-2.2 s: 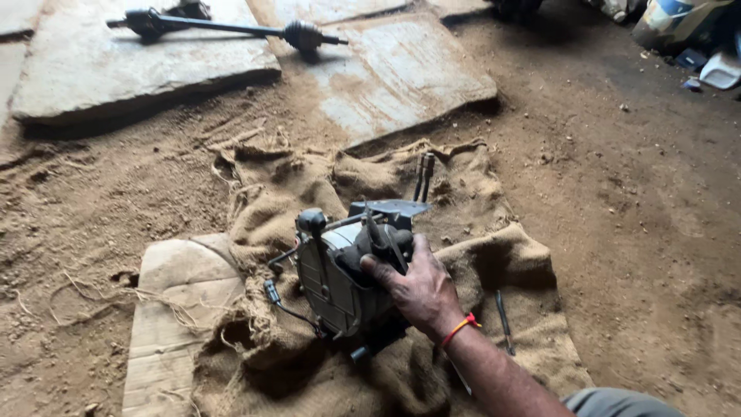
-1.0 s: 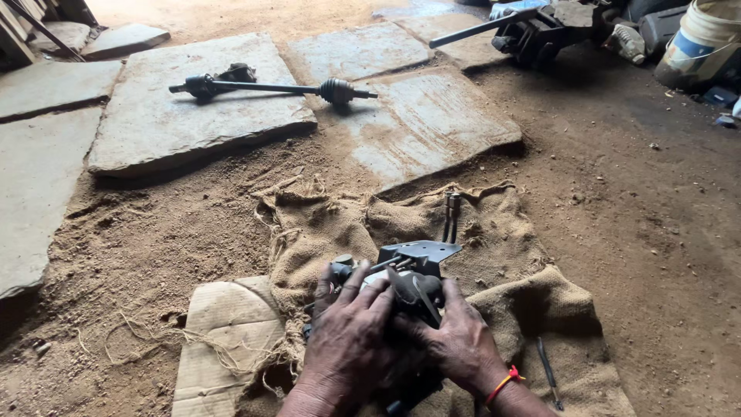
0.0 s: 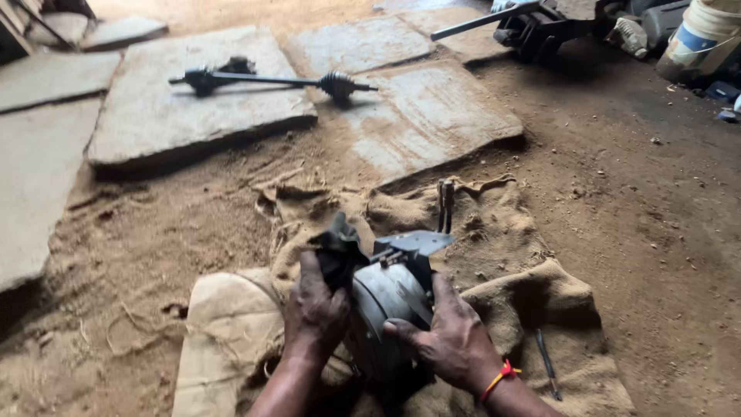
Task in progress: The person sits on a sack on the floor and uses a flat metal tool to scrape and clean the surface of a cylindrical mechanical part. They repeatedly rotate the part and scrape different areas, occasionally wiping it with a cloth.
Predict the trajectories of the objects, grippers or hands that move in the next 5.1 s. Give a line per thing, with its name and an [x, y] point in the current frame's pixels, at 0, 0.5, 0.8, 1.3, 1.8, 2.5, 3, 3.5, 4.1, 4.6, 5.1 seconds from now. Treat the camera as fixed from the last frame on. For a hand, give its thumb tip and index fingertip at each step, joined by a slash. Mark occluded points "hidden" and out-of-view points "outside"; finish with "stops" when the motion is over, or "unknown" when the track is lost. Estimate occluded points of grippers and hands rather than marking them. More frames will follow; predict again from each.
cylindrical metal part with bracket and pipes: [388, 313] [380, 305] [380, 305] [381, 310] [381, 309] [381, 309] [379, 310] [379, 313] [373, 314] [372, 308] [380, 319]
flat metal hacksaw blade: [461, 313] [478, 316] [482, 350] [491, 355] [482, 346] [476, 353] [476, 352] [484, 348] [483, 363] [482, 342] [495, 359]
dark cloth rag: [336, 250] [314, 251] [321, 254] [321, 261] [325, 263] [325, 268] [323, 259] [320, 271] [303, 266] [306, 260] [314, 266]
left hand: [341, 281]/[329, 256] [328, 274]/[308, 255] [333, 284]/[311, 265] [329, 288]/[311, 265] [329, 295]/[314, 266] [327, 289]/[311, 252] [318, 297]/[304, 259] [331, 281]/[314, 258] [320, 283]/[296, 277] [325, 284]/[296, 273] [334, 277]/[304, 262]
right hand: [390, 323]/[424, 282] [447, 302]/[438, 280] [427, 311]/[419, 294] [426, 308]/[421, 299] [418, 310]/[417, 289] [421, 307]/[417, 288] [418, 309]/[413, 292] [425, 302]/[420, 288] [428, 340]/[412, 311] [408, 298]/[397, 274] [398, 301]/[387, 281]

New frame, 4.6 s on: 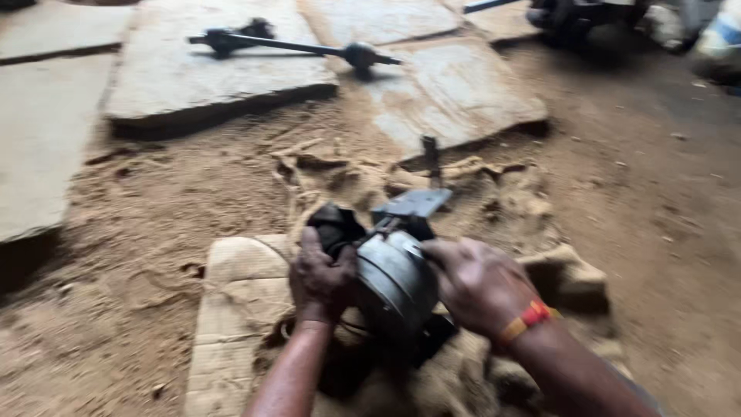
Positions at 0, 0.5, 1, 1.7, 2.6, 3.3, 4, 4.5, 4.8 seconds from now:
cylindrical metal part with bracket and pipes: [395, 278] [402, 290] [401, 282] [389, 282] [357, 262] [362, 259] [388, 248] [418, 257] [421, 264]
flat metal hacksaw blade: [509, 315] [525, 330] [526, 319] [495, 349] [461, 302] [444, 292] [465, 215] [480, 208] [494, 216]
dark cloth rag: [333, 227] [339, 233] [345, 227] [324, 224] [280, 223] [283, 218] [323, 274] [391, 316] [441, 346]
left hand: [351, 251]/[322, 239] [360, 245]/[330, 228] [354, 247]/[325, 231] [337, 240]/[321, 230] [289, 238]/[280, 233] [296, 228]/[284, 225] [331, 277]/[333, 279] [416, 319]/[410, 311] [438, 353]/[437, 338]
right hand: [437, 269]/[426, 245] [430, 270]/[419, 250] [432, 275]/[426, 253] [411, 301]/[399, 273] [427, 284]/[434, 249] [410, 294]/[408, 273] [417, 237]/[424, 222] [443, 224]/[427, 188] [446, 220]/[417, 192]

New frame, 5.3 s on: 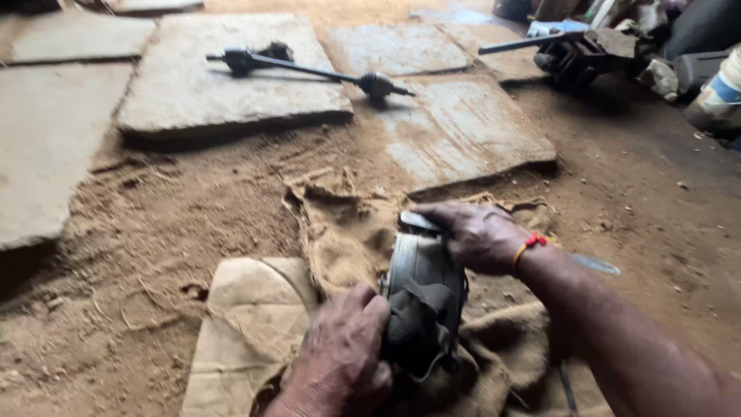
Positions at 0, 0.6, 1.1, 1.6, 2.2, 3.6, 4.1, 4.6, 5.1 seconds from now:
cylindrical metal part with bracket and pipes: [425, 290] [433, 291] [426, 294] [434, 290] [439, 288] [427, 294] [447, 299] [432, 286] [438, 293]
flat metal hacksaw blade: [507, 243] [515, 245] [509, 268] [518, 265] [561, 297] [585, 334] [621, 372] [584, 341] [596, 342]
dark cloth rag: [415, 324] [463, 394] outside outside hidden hidden hidden hidden hidden
left hand: [391, 351]/[390, 323] [413, 320]/[370, 265] [402, 328]/[379, 320] [387, 321]/[383, 316] [391, 317]/[388, 321] [398, 329]/[397, 330] [403, 331]/[405, 341] [404, 330]/[399, 314] [398, 321]/[397, 338]
right hand: [447, 240]/[419, 210] [448, 236]/[424, 204] [458, 241]/[430, 201] [460, 237]/[434, 195] [470, 257]/[481, 215] [447, 287]/[443, 268] [465, 303]/[462, 287] [465, 284]/[458, 268] [481, 278]/[474, 263]

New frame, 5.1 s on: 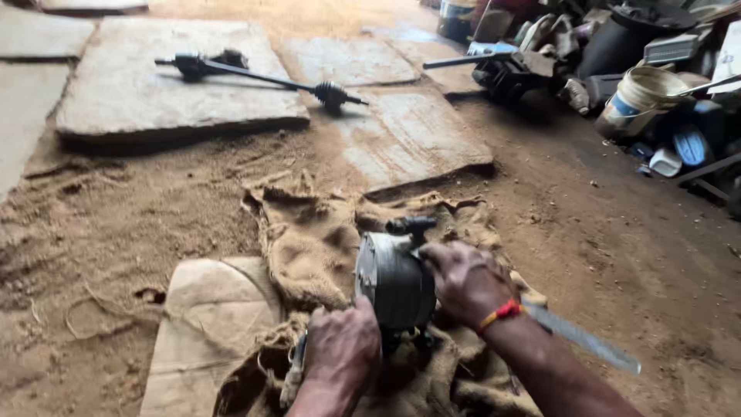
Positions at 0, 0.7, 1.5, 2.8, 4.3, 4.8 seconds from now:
cylindrical metal part with bracket and pipes: [396, 281] [387, 281] [394, 291] [403, 276] [384, 270] [389, 270]
flat metal hacksaw blade: [524, 309] [510, 293] [521, 316] [511, 356] [505, 348] [519, 304]
left hand: [361, 309]/[360, 326] [367, 325]/[364, 319] [372, 324]/[364, 310] [367, 303]/[368, 312] [350, 294]/[350, 315] [357, 300]/[356, 318]
right hand: [432, 264]/[426, 253] [424, 266]/[419, 262] [421, 277]/[412, 272] [427, 315]/[403, 280] [428, 300]/[420, 283] [431, 256]/[423, 243]

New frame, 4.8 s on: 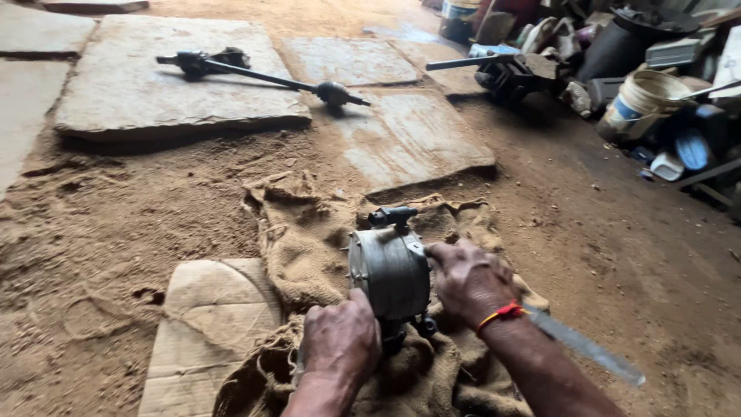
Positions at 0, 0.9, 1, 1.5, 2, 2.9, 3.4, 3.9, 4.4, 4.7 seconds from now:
flat metal hacksaw blade: [523, 310] [543, 306] [550, 313] [520, 291] [506, 274] [511, 235] [516, 240] [518, 231] [519, 239] [526, 273]
left hand: [356, 304]/[356, 323] [359, 311]/[357, 320] [356, 307]/[358, 321] [350, 311]/[344, 316] [348, 303]/[337, 307] [349, 300]/[339, 299] stops
right hand: [434, 260]/[425, 246] [446, 256]/[438, 245] [444, 263]/[430, 248] [441, 249]/[439, 239] [436, 243]/[442, 246] [431, 230]/[439, 243] [435, 224]/[423, 226] [433, 228]/[427, 239] [443, 223]/[441, 245] [431, 267]/[426, 262]

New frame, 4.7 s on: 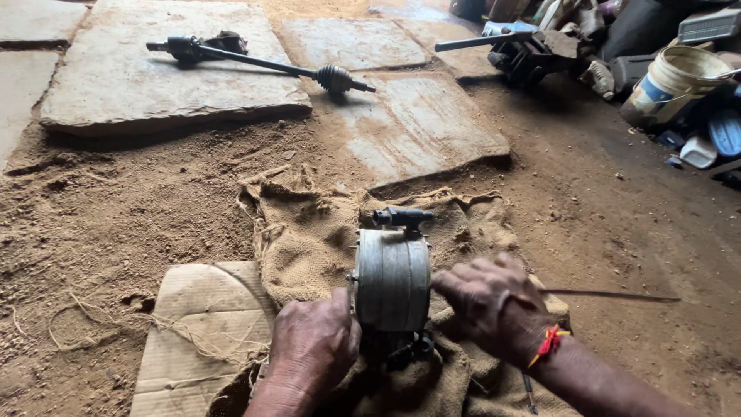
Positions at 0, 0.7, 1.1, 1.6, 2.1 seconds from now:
flat metal hacksaw blade: [550, 291] [549, 266] [545, 290] [528, 292] [529, 294]
left hand: [346, 312]/[340, 312] [349, 310]/[342, 312] [349, 313]/[344, 318] [358, 318]/[353, 320] [358, 319]/[354, 320]
right hand: [438, 281]/[433, 273] [452, 246]/[447, 251] [448, 253]/[428, 260] [432, 263]/[436, 256] [421, 266]/[416, 247]

